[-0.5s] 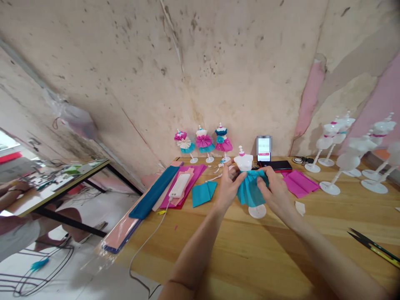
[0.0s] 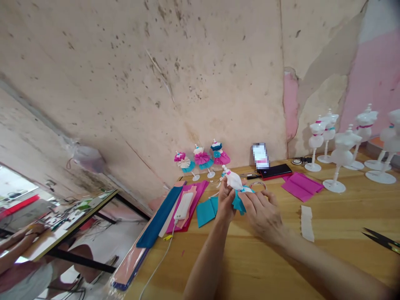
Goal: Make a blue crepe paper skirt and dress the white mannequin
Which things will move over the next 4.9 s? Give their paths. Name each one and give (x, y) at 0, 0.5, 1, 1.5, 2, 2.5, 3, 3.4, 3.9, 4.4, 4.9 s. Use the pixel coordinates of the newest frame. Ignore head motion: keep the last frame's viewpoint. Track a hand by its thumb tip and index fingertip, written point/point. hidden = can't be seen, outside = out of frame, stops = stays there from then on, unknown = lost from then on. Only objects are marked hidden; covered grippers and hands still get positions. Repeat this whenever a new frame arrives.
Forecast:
blue crepe paper skirt: (241, 200) (239, 202) (248, 200) (248, 202) (249, 204) (248, 202) (249, 205) stops
right hand: (247, 204)/(238, 196) (245, 204)/(243, 201) (249, 186)/(250, 186) (247, 187)/(250, 188) (247, 187)/(250, 188) (247, 187)/(250, 187) (246, 188)/(247, 188) (246, 189)/(247, 190) (247, 188)/(247, 188) (247, 187)/(248, 188) (249, 188)/(253, 189)

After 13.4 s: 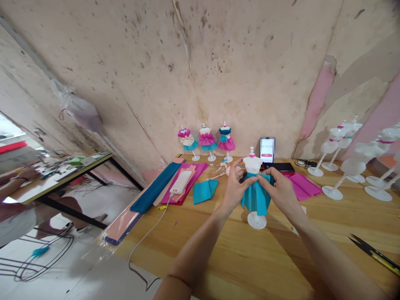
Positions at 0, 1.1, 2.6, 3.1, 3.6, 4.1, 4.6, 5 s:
white miniature mannequin: (254, 181) (246, 176) (255, 180) (254, 181) (254, 182) (251, 183) stops
blue crepe paper skirt: (256, 194) (252, 186) (260, 197) (257, 197) stops
left hand: (256, 177)/(244, 159) (246, 170)/(235, 155) (253, 175)/(244, 159) (253, 176)/(243, 157) (255, 178)/(245, 159) (252, 177)/(247, 160) stops

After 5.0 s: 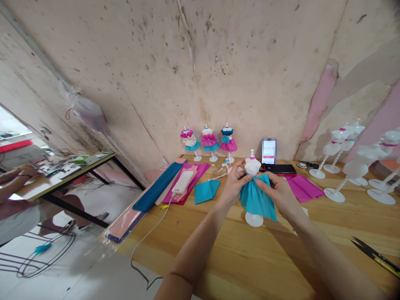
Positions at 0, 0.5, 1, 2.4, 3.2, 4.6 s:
left hand: (253, 175)/(247, 161) (254, 176)/(247, 161) (255, 177)/(247, 161) (254, 177)/(252, 167) (256, 179)/(252, 168) (253, 175)/(246, 162)

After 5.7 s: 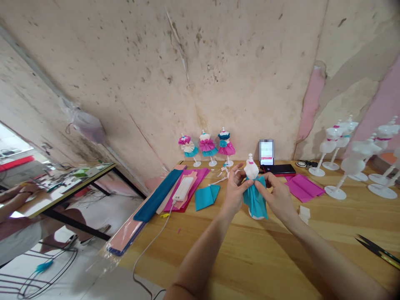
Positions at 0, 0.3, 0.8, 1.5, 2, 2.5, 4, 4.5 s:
white miniature mannequin: (253, 183) (253, 184) (253, 183) (254, 183) (254, 182) (255, 182) (255, 183) (238, 176)
blue crepe paper skirt: (256, 197) (256, 197) (254, 198) (256, 198) (256, 197) (256, 199) (257, 199) (246, 183)
left hand: (253, 180)/(243, 165) (254, 181)/(243, 164) (252, 178)/(242, 165) (253, 180)/(240, 163) (252, 180)/(241, 163) (251, 178)/(240, 163) (252, 178)/(239, 163) (233, 169)/(220, 160)
right hand: (257, 181)/(260, 186) (257, 181)/(260, 183) (257, 181)/(260, 185) (257, 182)/(262, 184) (255, 183)/(259, 186) (258, 181)/(259, 185) (257, 182)/(259, 182) (244, 193)/(245, 191)

